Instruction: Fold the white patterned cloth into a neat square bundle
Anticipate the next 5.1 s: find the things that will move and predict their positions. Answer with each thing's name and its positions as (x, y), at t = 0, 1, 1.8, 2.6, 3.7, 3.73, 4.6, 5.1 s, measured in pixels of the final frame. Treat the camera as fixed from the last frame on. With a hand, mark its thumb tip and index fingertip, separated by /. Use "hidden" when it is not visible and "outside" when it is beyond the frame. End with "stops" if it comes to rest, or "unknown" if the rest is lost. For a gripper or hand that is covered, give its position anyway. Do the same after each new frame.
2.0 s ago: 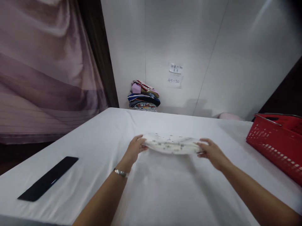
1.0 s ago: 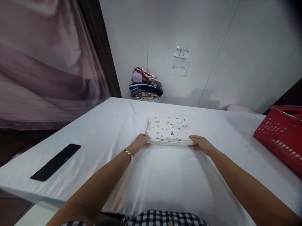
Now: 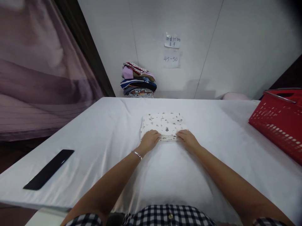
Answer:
left hand: (160, 137)/(162, 137) (164, 136)/(164, 138) (165, 139)/(165, 137) (164, 138)/(164, 135) (164, 135)/(164, 135) (164, 135)/(164, 135) (175, 137)/(175, 138) (174, 137)/(175, 139)

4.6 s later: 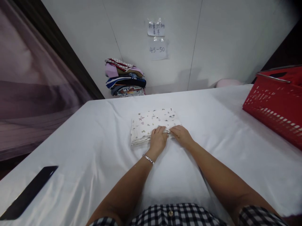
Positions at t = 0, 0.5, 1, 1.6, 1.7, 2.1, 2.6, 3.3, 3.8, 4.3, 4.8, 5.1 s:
left hand: (167, 136)/(168, 136) (166, 136)/(168, 137) (166, 135)/(168, 137) (166, 134)/(168, 136) (166, 135)/(168, 136) (167, 135)/(168, 137) (169, 136)/(171, 134) (178, 133)/(179, 134) (179, 134)/(180, 136) (177, 137)/(180, 134) (147, 144)/(148, 139) (128, 143)/(130, 143)
right hand: (171, 132)/(168, 131) (172, 133)/(168, 132) (179, 136)/(175, 134) (177, 136)/(172, 133) (178, 136)/(174, 133) (179, 134)/(176, 133) (179, 134)/(175, 133) (183, 132)/(181, 131) (183, 131)/(181, 131) (183, 138)/(176, 130) (181, 137)/(177, 133) (178, 140)/(173, 134)

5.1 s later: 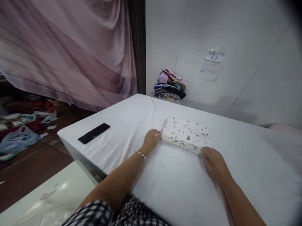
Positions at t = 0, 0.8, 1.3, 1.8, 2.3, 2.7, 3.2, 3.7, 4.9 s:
right hand: (206, 157)/(202, 148) (164, 138)/(164, 138) (166, 135)/(164, 137) (163, 138)/(163, 138) (166, 135)/(164, 137) (164, 138)/(163, 138) (165, 136)/(165, 137) stops

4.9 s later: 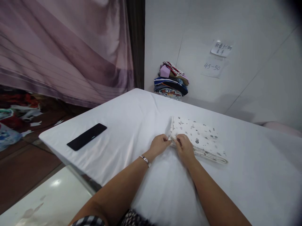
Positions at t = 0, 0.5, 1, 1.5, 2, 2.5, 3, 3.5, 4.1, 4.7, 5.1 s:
left hand: (171, 141)/(168, 143) (169, 141)/(168, 142) (170, 141)/(166, 143) (171, 141)/(168, 140) (173, 137)/(169, 133) (172, 138)/(169, 134) (172, 138)/(169, 134) (172, 140)/(168, 134) (179, 142)/(182, 138) (188, 146)/(188, 146) (189, 145)/(187, 147)
right hand: (176, 140)/(174, 139) (171, 144)/(170, 139) (175, 140)/(174, 138) (174, 140)/(172, 137) (173, 143)/(169, 139) (231, 159)/(226, 155) (224, 159)/(222, 154) (226, 160)/(223, 155) (211, 153)/(206, 149) (206, 151)/(201, 148) (207, 152)/(202, 150)

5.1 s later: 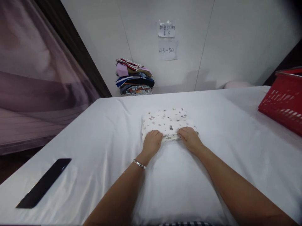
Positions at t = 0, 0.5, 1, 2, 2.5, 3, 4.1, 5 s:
left hand: (163, 136)/(163, 138) (164, 138)/(164, 138) (163, 135)/(163, 137) (166, 140)/(166, 137) (165, 137)/(165, 137) (165, 137)/(164, 136) (175, 138)/(177, 139) (175, 137)/(176, 138)
right hand: (180, 134)/(176, 134) (181, 136)/(177, 133) (180, 136)/(176, 133) (180, 137)/(177, 136) (181, 137)/(177, 135) (181, 134)/(177, 132) (181, 133)/(176, 132) (191, 138)/(185, 128)

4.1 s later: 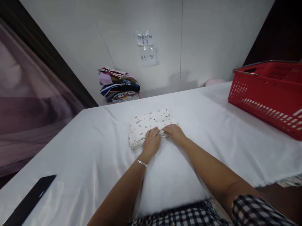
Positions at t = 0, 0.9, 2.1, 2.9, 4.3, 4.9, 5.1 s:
left hand: (160, 137)/(162, 137) (160, 136)/(161, 137) (160, 138)/(161, 139) (173, 131)/(174, 130) stops
right hand: (165, 132)/(161, 131) (174, 134)/(168, 126) (176, 131)/(172, 130) (180, 132)/(176, 128) stops

